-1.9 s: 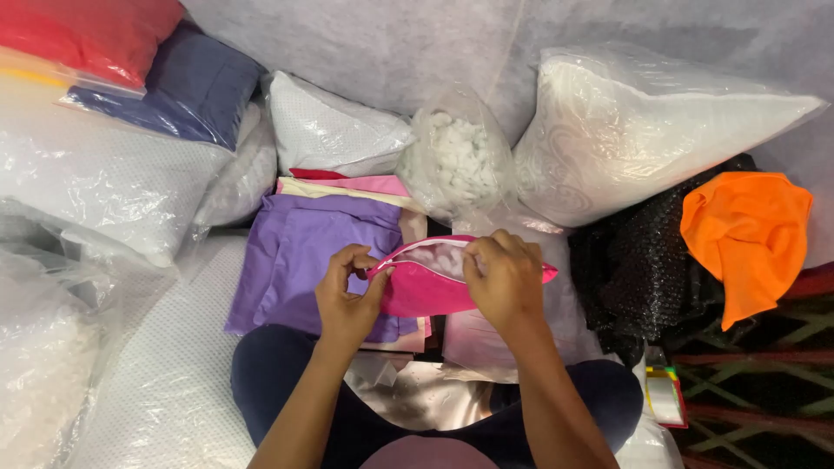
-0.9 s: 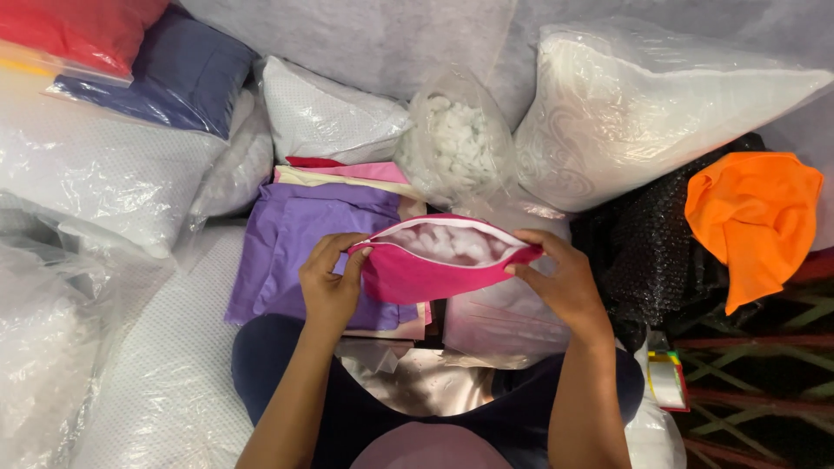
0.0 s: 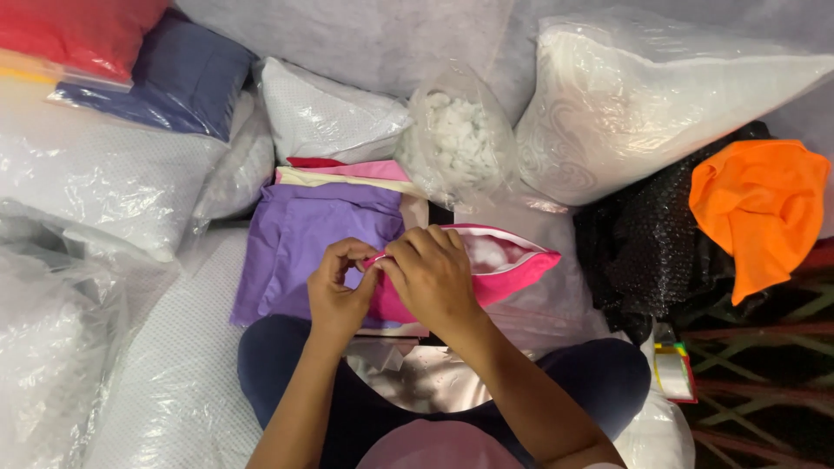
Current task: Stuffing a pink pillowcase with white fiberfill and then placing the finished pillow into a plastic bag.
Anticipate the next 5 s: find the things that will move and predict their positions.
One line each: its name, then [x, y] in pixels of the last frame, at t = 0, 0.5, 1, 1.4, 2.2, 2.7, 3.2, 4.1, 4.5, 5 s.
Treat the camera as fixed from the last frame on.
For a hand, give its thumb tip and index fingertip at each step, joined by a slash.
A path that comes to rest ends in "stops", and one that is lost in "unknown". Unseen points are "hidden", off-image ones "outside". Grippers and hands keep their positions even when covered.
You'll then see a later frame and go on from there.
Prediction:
pink zippered pillow: [456, 271] [460, 274] [461, 276] [448, 275] [442, 271] [434, 269] stops
left hand: [378, 264]/[368, 249] [385, 264]/[374, 252] [390, 269]/[378, 253] [384, 273]/[377, 255] [415, 268]/[414, 261] [403, 264]/[405, 253] stops
right hand: [378, 254]/[387, 251] [394, 261]/[403, 264] [410, 254]/[418, 257] [443, 242]/[445, 250] [428, 257]/[427, 263] [458, 269]/[461, 261] [434, 270]/[440, 258] [452, 268]/[456, 256] [471, 255]/[468, 253] [458, 263]/[445, 252]

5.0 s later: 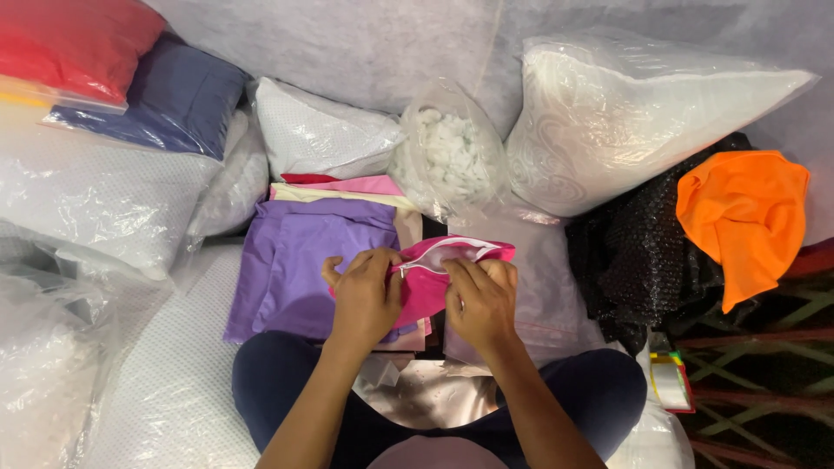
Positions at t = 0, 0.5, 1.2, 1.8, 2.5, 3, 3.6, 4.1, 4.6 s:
right hand: [451, 273]/[439, 262] [451, 278]/[443, 256] [456, 280]/[442, 263] [411, 274]/[419, 267] [429, 268]/[425, 271] [412, 276]/[416, 273] [414, 275]/[418, 275] [417, 274]/[423, 277] [434, 274]/[441, 283]

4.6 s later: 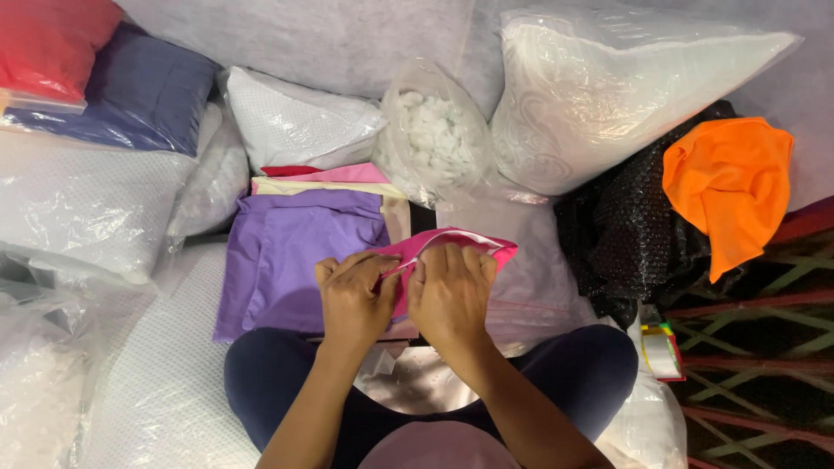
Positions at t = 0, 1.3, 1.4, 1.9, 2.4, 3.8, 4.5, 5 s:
pink zippered pillow: [417, 271] [403, 270] [410, 268] [428, 261] [411, 242] [413, 274] [418, 276] [418, 280]
left hand: [401, 267]/[398, 268] [389, 257]/[383, 258] [386, 260]/[382, 259] [358, 287]/[356, 288] [359, 294]/[350, 288] [390, 279]/[371, 248] [404, 283]/[389, 253] [401, 286]/[386, 257]
right hand: [419, 264]/[427, 273] [482, 259]/[501, 236] [460, 309]/[501, 226] [441, 299]/[455, 293] [409, 303]/[410, 283] [429, 274]/[438, 241] [416, 256]/[421, 232] [418, 258]/[426, 230]

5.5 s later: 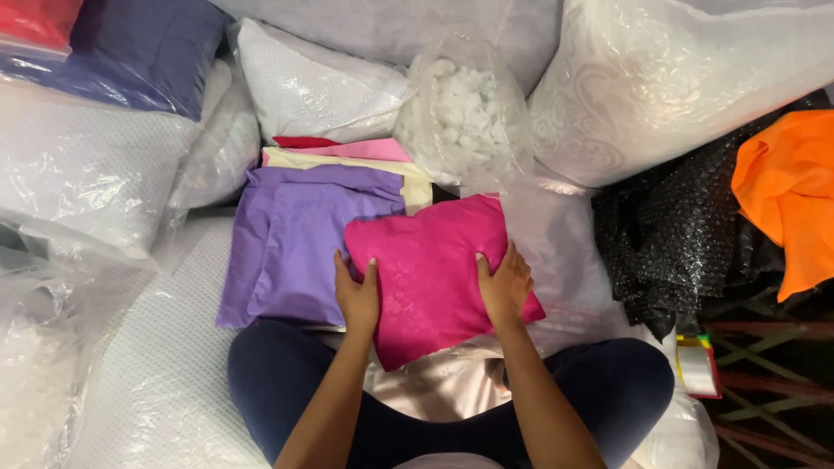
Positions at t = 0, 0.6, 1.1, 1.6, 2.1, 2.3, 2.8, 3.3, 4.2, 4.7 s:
pink zippered pillow: [439, 275] [443, 265] [432, 257] [431, 261] [434, 265] [436, 265] [433, 265] [433, 265] [432, 259] [438, 267]
left hand: [377, 262]/[337, 249] [388, 313]/[388, 299] [423, 292]/[412, 256] [425, 276]/[413, 242] [426, 275]/[413, 242] [427, 276]/[414, 243] [415, 245]/[402, 208] [405, 245]/[388, 215] [378, 275]/[345, 255] [402, 288]/[375, 266]
right hand: [477, 257]/[509, 243] [567, 297]/[556, 280] [455, 283]/[464, 250] [434, 268]/[439, 238] [435, 240]/[439, 216] [455, 234]/[468, 212] [440, 258]/[453, 228] [436, 264]/[445, 235] [431, 284]/[441, 250] [420, 302]/[423, 268]

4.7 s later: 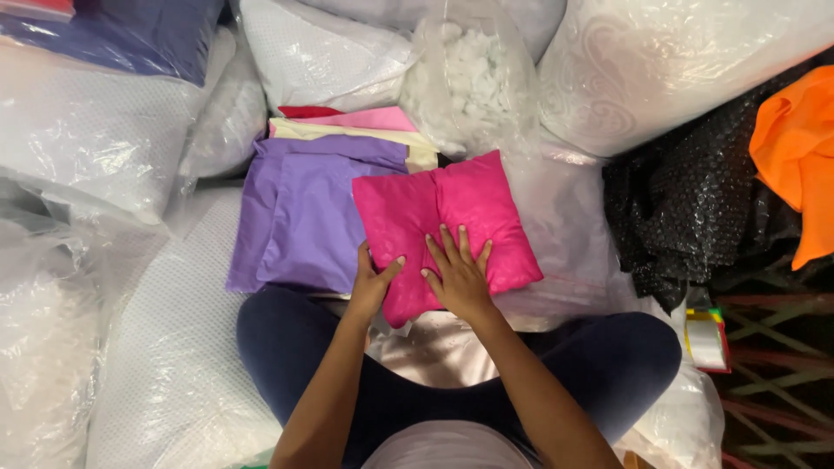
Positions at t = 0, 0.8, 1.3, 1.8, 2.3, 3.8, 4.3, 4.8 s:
pink zippered pillow: [443, 237] [440, 228] [439, 231] [442, 229] [463, 232] [441, 238] stops
left hand: [406, 256]/[380, 235] [431, 229]/[416, 192] [431, 236]/[419, 204] [385, 226]/[342, 215] [392, 243]/[390, 231] [442, 225]/[430, 194] stops
right hand: [424, 271]/[428, 238] [457, 224]/[466, 191] [450, 228]/[457, 202] [494, 220]/[532, 211] [555, 244]/[562, 221] [460, 224]/[473, 197] [457, 226]/[469, 198] [446, 227]/[454, 198]

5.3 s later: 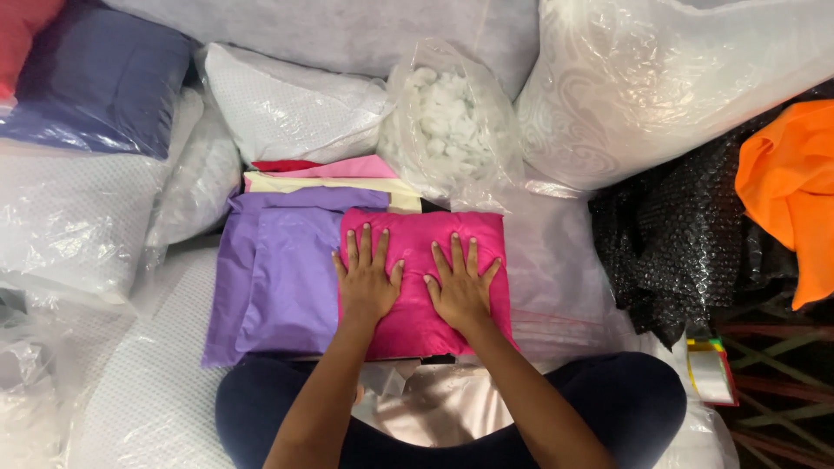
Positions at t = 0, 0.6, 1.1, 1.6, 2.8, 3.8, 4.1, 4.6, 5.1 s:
pink zippered pillow: [425, 283] [425, 294] [424, 287] [418, 282] [426, 290] [426, 289] [425, 281] [431, 280] [415, 299]
left hand: [401, 264]/[386, 232] [402, 271]/[384, 241] [404, 268]/[385, 235] [419, 304]/[410, 266] [404, 264]/[396, 238] [393, 325]/[374, 294] [392, 334]/[360, 307] [392, 328]/[377, 320] [398, 373]/[394, 361]
right hand: [428, 277]/[434, 246] [428, 272]/[435, 242] [437, 292]/[447, 259] [435, 311]/[443, 276] [448, 273]/[453, 247] [484, 292]/[507, 275] [503, 277]/[526, 253] [448, 284]/[464, 253] [496, 277]/[509, 254]

